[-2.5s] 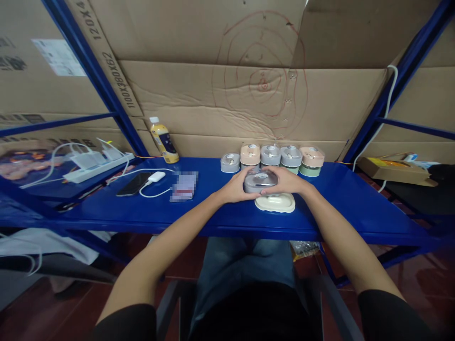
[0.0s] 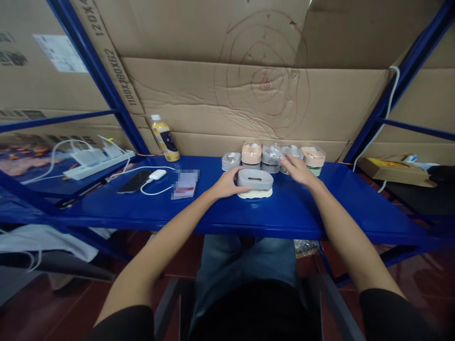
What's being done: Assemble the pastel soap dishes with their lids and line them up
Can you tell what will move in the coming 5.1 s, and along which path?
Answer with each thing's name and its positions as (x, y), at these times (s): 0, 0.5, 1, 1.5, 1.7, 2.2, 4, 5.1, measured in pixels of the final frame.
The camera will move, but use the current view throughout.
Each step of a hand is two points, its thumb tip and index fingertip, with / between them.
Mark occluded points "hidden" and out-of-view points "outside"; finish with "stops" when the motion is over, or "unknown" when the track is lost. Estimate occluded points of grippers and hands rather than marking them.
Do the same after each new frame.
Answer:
grey soap dish body: (255, 180) (256, 189) (256, 187) (258, 186) (258, 186) (254, 184) (231, 155) hidden
clear soap dish lid: (288, 163) (258, 178) (256, 182) (258, 181) (257, 181) (254, 179) (231, 150) hidden
peach soap dish body: (314, 158) (314, 158) (314, 158) (314, 158) (314, 158) (314, 158) (311, 158) (296, 157)
clear soap dish lid: (314, 152) (314, 152) (314, 152) (314, 152) (314, 152) (314, 152) (312, 153) (297, 151)
small flat card packet: (186, 184) (186, 184) (186, 184) (186, 184) (186, 184) (186, 184) (192, 176) (189, 176)
left hand: (252, 190)/(247, 170) (251, 203)/(250, 178) (253, 201)/(252, 174) (253, 201)/(252, 172) (253, 200)/(253, 173) (249, 195)/(246, 169) (196, 186)/(178, 173) unknown
right hand: (280, 159)/(276, 157) (258, 189)/(258, 169) (256, 196)/(253, 175) (259, 197)/(256, 174) (260, 198)/(257, 175) (262, 194)/(259, 167) (322, 153)/(317, 157) (292, 155)/(306, 151)

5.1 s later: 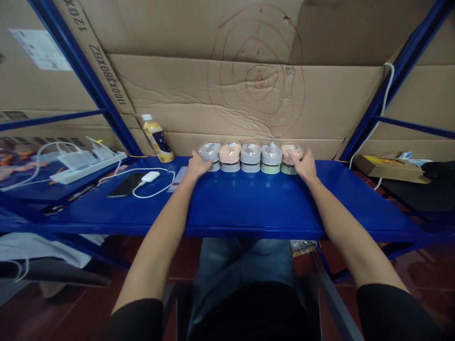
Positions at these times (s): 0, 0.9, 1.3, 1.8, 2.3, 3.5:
peach soap dish body: (291, 155) (257, 173) (256, 188) (256, 189) (234, 173) (263, 189)
clear soap dish lid: (292, 150) (257, 165) (256, 181) (280, 160) (290, 175) (275, 166)
right hand: (288, 154)/(302, 150) (269, 178)/(263, 158) (266, 202)/(254, 172) (273, 165)/(273, 156) (279, 181)/(278, 172) (267, 178)/(269, 161)

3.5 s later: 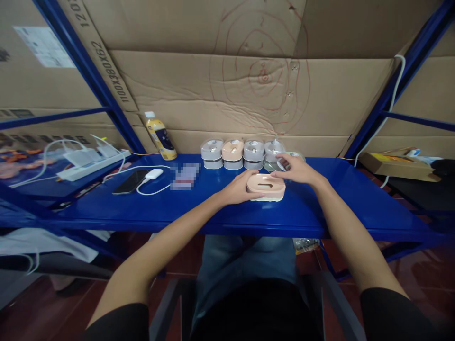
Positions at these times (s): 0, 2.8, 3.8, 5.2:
peach soap dish body: (266, 187) (313, 162) stops
clear soap dish lid: (279, 164) (313, 156) stops
green soap dish body: (296, 158) (295, 181) (237, 167) (261, 191)
clear soap dish lid: hidden (294, 175) (285, 170) (262, 186)
left hand: (264, 197)/(260, 173) (260, 202)/(256, 174) (238, 171)/(234, 172) (259, 208)/(252, 161)
right hand: (270, 175)/(273, 159) (283, 183)/(293, 169) (279, 176)/(280, 164) (263, 204)/(250, 179)

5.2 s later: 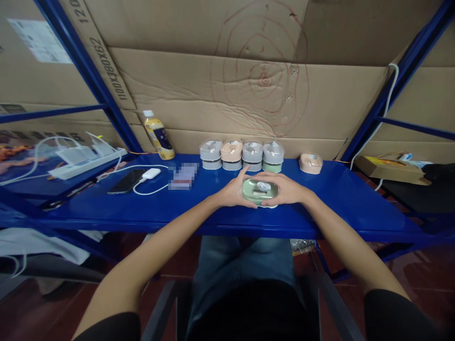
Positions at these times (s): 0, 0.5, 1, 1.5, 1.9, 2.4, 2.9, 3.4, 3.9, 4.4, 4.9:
green soap dish body: (259, 192) (259, 192) (260, 192) (261, 193) (285, 189) (293, 177) (288, 164) (291, 164) (295, 164) stops
clear soap dish lid: (261, 187) (261, 187) (261, 186) (261, 187) (285, 183) (293, 173) (289, 158) (291, 158) stops
grey soap dish body: (273, 154) (273, 154) (273, 154) (273, 154) (273, 154) (273, 154) (273, 154) (274, 154) (253, 185) (254, 185) (238, 162)
clear soap dish lid: (273, 149) (273, 149) (273, 149) (273, 149) (273, 149) (273, 149) (273, 149) (274, 148) (253, 177) (255, 179) (283, 163)
left hand: (257, 209)/(251, 162) (258, 209)/(254, 162) (259, 209)/(252, 159) (258, 209)/(257, 169) (255, 202)/(254, 173) (254, 200)/(255, 177) (254, 200)/(254, 178) (253, 198)/(253, 177) (248, 196)/(247, 169) (252, 203)/(250, 170) (239, 169)/(236, 163)
right hand: (261, 205)/(249, 180) (262, 204)/(247, 180) (264, 203)/(248, 179) (262, 204)/(248, 180) (281, 201)/(283, 174) (292, 186)/(289, 172) (283, 168)/(286, 151) (270, 157)/(280, 143) (265, 198)/(251, 171) (255, 194)/(250, 169) (275, 162)/(276, 157)

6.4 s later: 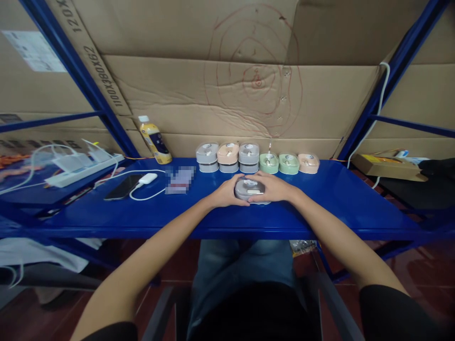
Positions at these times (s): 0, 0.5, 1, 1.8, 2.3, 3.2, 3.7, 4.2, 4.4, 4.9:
grey soap dish body: (250, 190) (282, 151) (308, 156) stops
clear soap dish lid: (250, 185) (284, 146) (308, 151) stops
green soap dish body: (269, 165) (269, 165) (269, 165) (272, 180) (253, 192) (251, 188) (254, 191) (254, 192) (255, 192) (263, 184)
clear soap dish lid: (269, 159) (269, 159) (269, 159) (272, 173) (268, 168) (278, 164) (265, 177) (257, 186) (256, 186) (264, 178)
left hand: (250, 206)/(247, 176) (242, 183)/(236, 163) (243, 185)/(237, 167) (244, 188)/(239, 169) (247, 205)/(250, 175) (248, 197)/(249, 191) (251, 208)/(250, 172) (251, 210)/(251, 172) (250, 206)/(249, 172) (240, 185)/(240, 175)
right hand: (250, 204)/(243, 177) (282, 164)/(284, 142) (299, 156)/(321, 149) (259, 173)/(272, 163) (259, 183)/(257, 158) (269, 170)/(273, 153) (263, 195)/(253, 169) (258, 204)/(244, 179) (256, 204)/(245, 178) (271, 196)/(259, 178)

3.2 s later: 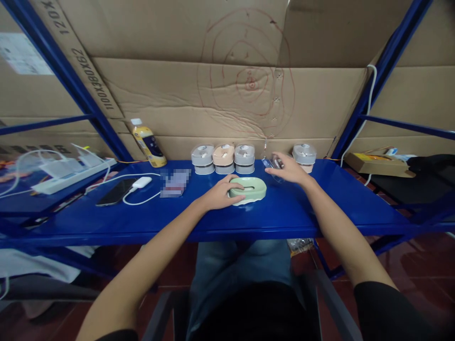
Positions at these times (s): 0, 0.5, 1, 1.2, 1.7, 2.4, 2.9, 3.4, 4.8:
green soap dish body: (247, 189) (251, 191) (251, 193) (251, 192) (260, 184) (264, 164) stops
clear soap dish lid: (273, 165) (261, 178) (253, 186) (252, 186) (260, 179) (264, 159) stops
grey soap dish body: (244, 157) (244, 157) (244, 157) (244, 157) (244, 157) (244, 157) (243, 157) (245, 182) (243, 181)
clear soap dish lid: (244, 152) (244, 152) (244, 152) (244, 152) (244, 152) (244, 152) (243, 151) (245, 174) (277, 167)
left hand: (245, 198)/(245, 191) (248, 209)/(246, 173) (247, 211)/(247, 173) (247, 207)/(245, 173) (237, 186)/(236, 176) (237, 186)/(236, 179) (236, 185)/(234, 177) (240, 191)/(239, 174) (241, 187)/(240, 184)
right hand: (265, 170)/(268, 153) (260, 195)/(249, 169) (255, 205)/(240, 180) (253, 204)/(241, 179) (268, 196)/(255, 179) (266, 169)/(265, 158) (248, 167)/(243, 149) (259, 194)/(245, 173) (268, 163)/(268, 159)

